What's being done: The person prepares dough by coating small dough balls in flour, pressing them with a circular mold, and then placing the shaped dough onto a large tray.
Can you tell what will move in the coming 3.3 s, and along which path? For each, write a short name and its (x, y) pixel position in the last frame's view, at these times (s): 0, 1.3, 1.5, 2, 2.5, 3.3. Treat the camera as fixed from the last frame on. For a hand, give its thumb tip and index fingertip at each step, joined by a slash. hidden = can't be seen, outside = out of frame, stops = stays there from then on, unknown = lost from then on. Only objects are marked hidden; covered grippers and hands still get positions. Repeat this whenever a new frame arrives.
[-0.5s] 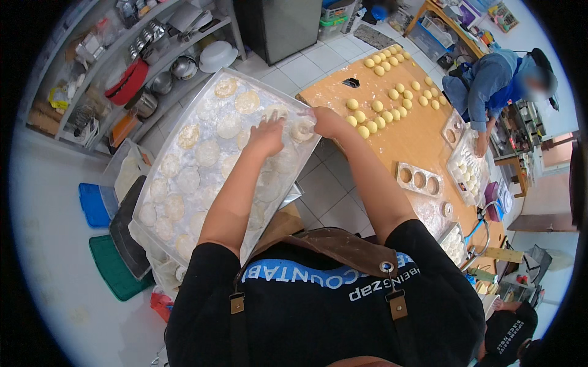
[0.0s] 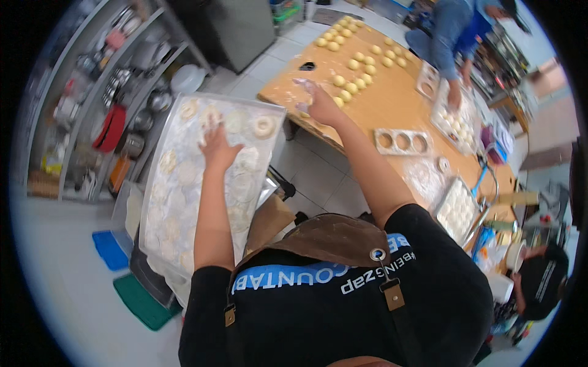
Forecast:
flour-coated dough ball: hidden (456, 197) (457, 197) (466, 200) (409, 172) (408, 171)
left hand: (240, 150)/(223, 118) (412, 153)/(418, 140) (409, 153)/(415, 139) (381, 149)/(381, 128) (364, 154)/(367, 128) (380, 157)/(384, 133)
right hand: (298, 109)/(297, 86) (455, 200)/(458, 196) (456, 207)/(461, 197) (465, 198)/(469, 195) (405, 175)/(409, 167) (436, 174)/(441, 161)

